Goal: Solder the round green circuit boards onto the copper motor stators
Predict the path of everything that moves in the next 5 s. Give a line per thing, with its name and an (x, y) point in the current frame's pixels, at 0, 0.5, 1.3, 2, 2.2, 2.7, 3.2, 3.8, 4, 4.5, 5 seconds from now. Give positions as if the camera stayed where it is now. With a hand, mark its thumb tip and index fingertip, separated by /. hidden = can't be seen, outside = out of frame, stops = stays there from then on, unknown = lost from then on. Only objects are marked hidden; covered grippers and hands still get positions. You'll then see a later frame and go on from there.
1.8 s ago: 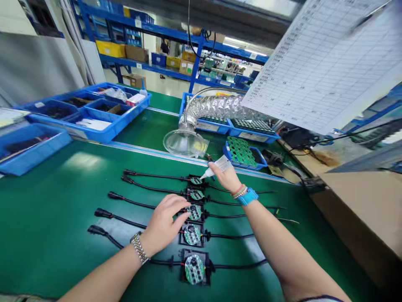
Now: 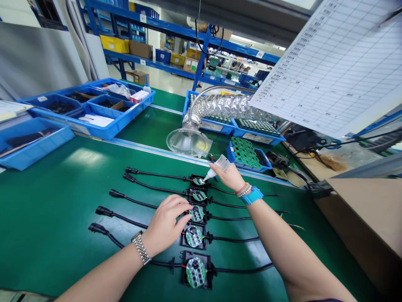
white glue tube: (217, 167) (206, 165) (210, 168) (215, 178) (215, 178) (218, 183) (207, 179) (211, 182) (213, 184) (219, 198) (216, 203)
left hand: (190, 215)/(195, 210) (190, 215)/(194, 209) (189, 214)/(195, 210) (185, 212)/(181, 199) (185, 211)/(180, 199) (185, 212)/(180, 199) (185, 212)/(180, 198) (185, 212)/(180, 199) (185, 212)/(180, 199) (182, 215)/(183, 208) (182, 216)/(183, 209)
right hand: (211, 165)/(213, 172) (200, 163)/(202, 169) (203, 166)/(209, 174) (207, 177)/(210, 183) (206, 178)/(209, 185) (209, 182)/(212, 191) (199, 177)/(202, 186) (202, 180)/(206, 189) (204, 183)/(206, 192) (210, 195)/(212, 204) (205, 201)/(208, 212)

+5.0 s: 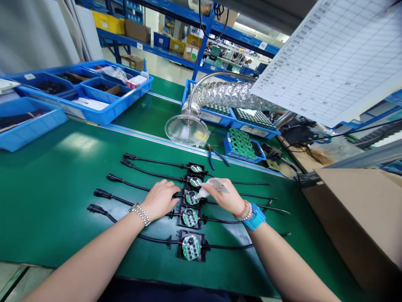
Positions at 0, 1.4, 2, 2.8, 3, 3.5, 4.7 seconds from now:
white glue tube: (212, 186) (206, 189) (217, 198) (217, 217) (218, 218) (209, 211) (230, 238)
left hand: (179, 199)/(180, 193) (179, 198)/(180, 193) (180, 198)/(180, 194) (178, 219)/(175, 215) stops
right hand: (202, 184)/(204, 195) (196, 185)/(204, 196) (205, 193)/(212, 204) (203, 212)/(209, 223) (205, 214)/(213, 226) (196, 205)/(203, 217) (217, 231)/(222, 245)

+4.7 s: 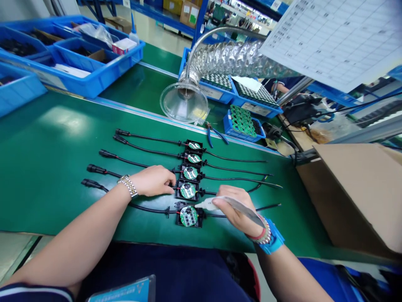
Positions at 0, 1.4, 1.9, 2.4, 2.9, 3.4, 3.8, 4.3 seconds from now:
white glue tube: (226, 206) (215, 221) (215, 225) (219, 238) (222, 250) (229, 179) (196, 166) hidden
left hand: (175, 192)/(172, 189) (176, 193)/(173, 189) (176, 193)/(172, 189) (176, 193)/(172, 190) (176, 193)/(173, 190) (187, 181)/(191, 177) (186, 172)/(187, 166) (181, 159)/(181, 150)
right hand: (214, 199)/(218, 212) (198, 213)/(207, 221) (197, 217)/(210, 225) (198, 230)/(212, 234) (202, 240)/(217, 245) (221, 169)/(221, 191) (202, 157)/(196, 178) unknown

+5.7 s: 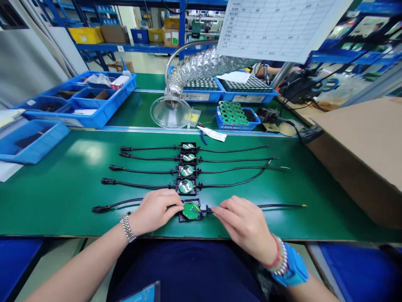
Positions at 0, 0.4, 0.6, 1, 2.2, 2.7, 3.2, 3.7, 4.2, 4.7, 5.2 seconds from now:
left hand: (182, 208)/(182, 211) (186, 208)/(185, 211) (187, 229)/(189, 218) (184, 225)/(190, 219) (183, 225)/(185, 221) (184, 226)/(186, 222) (172, 208)/(172, 208) (177, 209)/(173, 218) (176, 215)/(175, 218) stops
right hand: (219, 212)/(213, 211) (206, 229)/(202, 226) (208, 228)/(203, 226) (206, 208)/(204, 208) (196, 222)/(189, 211) (193, 224)/(186, 214) (191, 224)/(185, 213) (191, 224)/(186, 216) (191, 223)/(183, 210) (192, 221)/(181, 211) (190, 224)/(183, 210)

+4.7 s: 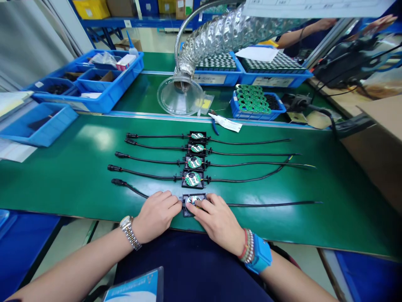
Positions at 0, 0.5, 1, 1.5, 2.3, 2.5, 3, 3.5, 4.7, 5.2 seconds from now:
round circuit board with black housing and cables: (194, 204) (193, 207) (190, 217) stops
round circuit board with black housing and cables: (193, 179) (193, 179) (193, 179) (191, 183) (192, 183) (192, 183) (193, 184) (193, 184) (187, 192) (188, 192)
left hand: (178, 207)/(180, 207) (178, 209)/(179, 208) (174, 218)/(175, 219) (174, 186)/(176, 182) (188, 178)/(186, 180) (188, 193)/(189, 189) (185, 196)/(192, 190) (186, 199)/(190, 192) (184, 205)/(187, 200) (174, 185)/(175, 187)
right hand: (197, 216)/(186, 205) (194, 218)/(188, 204) (197, 231)/(188, 215) (211, 183)/(210, 183) (206, 198)/(202, 194) (206, 199)/(202, 195) (207, 182)/(208, 186) (206, 185)/(205, 188) (195, 202)/(188, 194) (195, 202)/(188, 196)

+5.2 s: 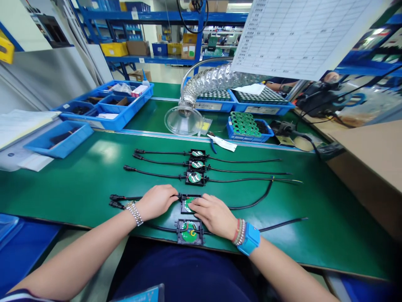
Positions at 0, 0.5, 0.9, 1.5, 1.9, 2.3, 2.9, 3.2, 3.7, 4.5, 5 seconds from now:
round circuit board with black housing and cables: (190, 204) (191, 204) (188, 202) (192, 205) (191, 205) (190, 232) stops
round circuit board with black housing and cables: (195, 178) (195, 178) (195, 178) (195, 178) (195, 178) (195, 178) (195, 178) (195, 178) (195, 178) (191, 185) (191, 189)
left hand: (177, 196)/(177, 199) (178, 202)/(178, 205) (178, 206)/(177, 208) (178, 201)/(179, 203) (178, 201)/(178, 204) (171, 225)/(172, 229) (182, 249)/(187, 220) (182, 246)/(187, 218) (181, 185)/(184, 176) (184, 179)/(179, 181) (188, 186)/(187, 187)
right hand: (196, 213)/(189, 208) (197, 213)/(188, 203) (191, 212)/(185, 205) (206, 207)/(202, 209) (205, 206)/(206, 211) (208, 230)/(205, 234) (208, 235)/(203, 235) (218, 237)/(212, 227) (231, 191)/(226, 183) (213, 181)/(209, 181) (200, 197)/(199, 199)

